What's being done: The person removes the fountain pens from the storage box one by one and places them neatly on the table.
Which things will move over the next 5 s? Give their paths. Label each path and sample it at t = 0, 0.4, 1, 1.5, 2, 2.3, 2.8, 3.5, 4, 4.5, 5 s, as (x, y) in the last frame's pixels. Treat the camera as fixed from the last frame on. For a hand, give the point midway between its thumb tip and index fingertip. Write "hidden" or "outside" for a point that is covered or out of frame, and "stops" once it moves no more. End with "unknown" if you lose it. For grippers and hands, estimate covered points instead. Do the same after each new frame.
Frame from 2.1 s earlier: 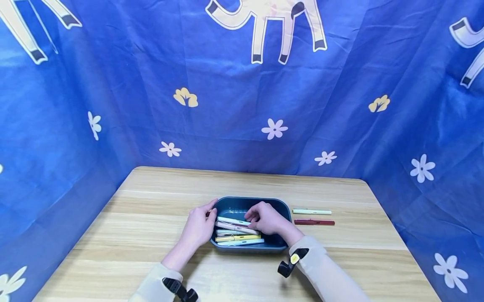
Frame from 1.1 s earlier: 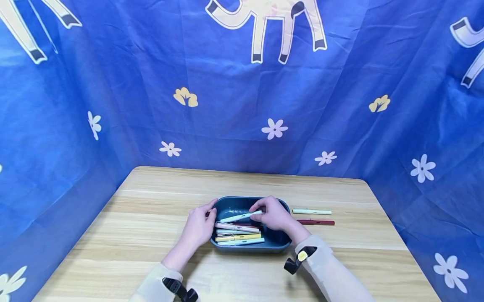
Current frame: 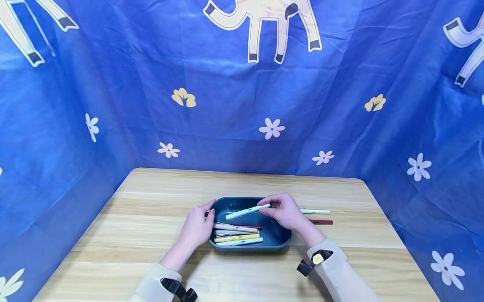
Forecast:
pale mint fountain pen: (248, 211) (258, 207) (280, 206) (295, 208) (312, 211) (317, 214) (318, 225) (316, 228) stops
right hand: (246, 209) (257, 207) (281, 206) (297, 210) (314, 215) (319, 218) (319, 227) (316, 230) stops

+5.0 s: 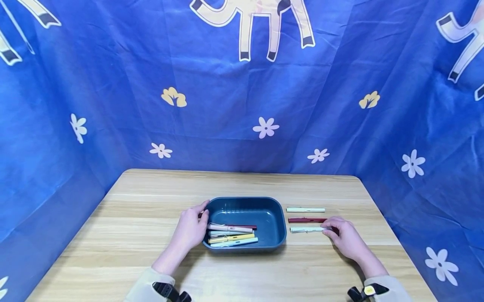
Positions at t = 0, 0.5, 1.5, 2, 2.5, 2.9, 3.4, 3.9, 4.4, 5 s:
right hand: (310, 230) (311, 229) (305, 217) (293, 211) (277, 207) (263, 206) (248, 207) (237, 212) (229, 225) (226, 230)

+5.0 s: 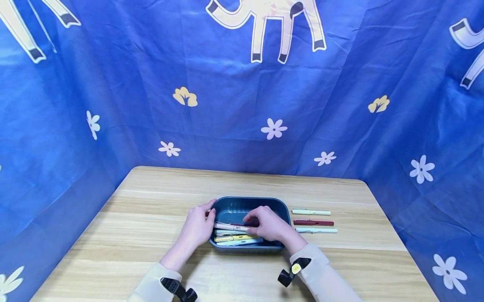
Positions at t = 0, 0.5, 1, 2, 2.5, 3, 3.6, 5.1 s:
pale pink fountain pen: (236, 227) (237, 226) (237, 221) (250, 211) (263, 209) (283, 212) (303, 217) (320, 236)
right hand: (232, 228) (232, 228) (233, 220) (248, 208) (262, 208) (282, 212) (305, 217) (321, 238)

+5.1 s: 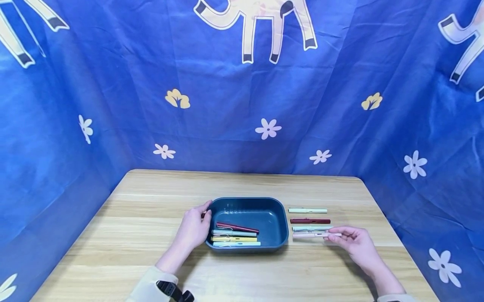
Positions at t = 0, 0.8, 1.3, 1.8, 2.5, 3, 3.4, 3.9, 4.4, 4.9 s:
right hand: (318, 236) (315, 239) (314, 240) (314, 240) (314, 239) (315, 235) (315, 227) (306, 218) (285, 212) (269, 208)

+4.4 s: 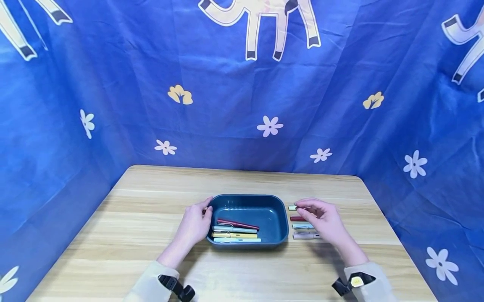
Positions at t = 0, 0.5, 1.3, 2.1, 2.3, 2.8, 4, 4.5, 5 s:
dark red fountain pen: (238, 224) (238, 224) (238, 224) (238, 224) (238, 224) (237, 223) (237, 218) (236, 213) (237, 208)
right hand: (286, 209) (270, 206) (245, 211) (233, 219) (232, 221) (231, 224) (233, 218) (232, 211) (235, 206)

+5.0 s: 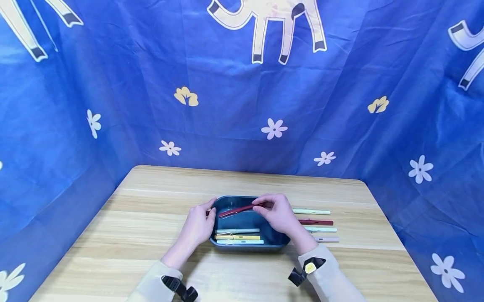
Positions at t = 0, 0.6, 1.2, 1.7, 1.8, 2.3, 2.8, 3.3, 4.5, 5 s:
dark red fountain pen: (241, 210) (252, 205) (265, 207) (279, 210) (282, 211) (296, 216) (311, 226) (319, 235) (322, 249) (321, 250)
right hand: (239, 208) (251, 204) (266, 207) (280, 211) (283, 212) (298, 219) (314, 228) (321, 238) (322, 252) (321, 252)

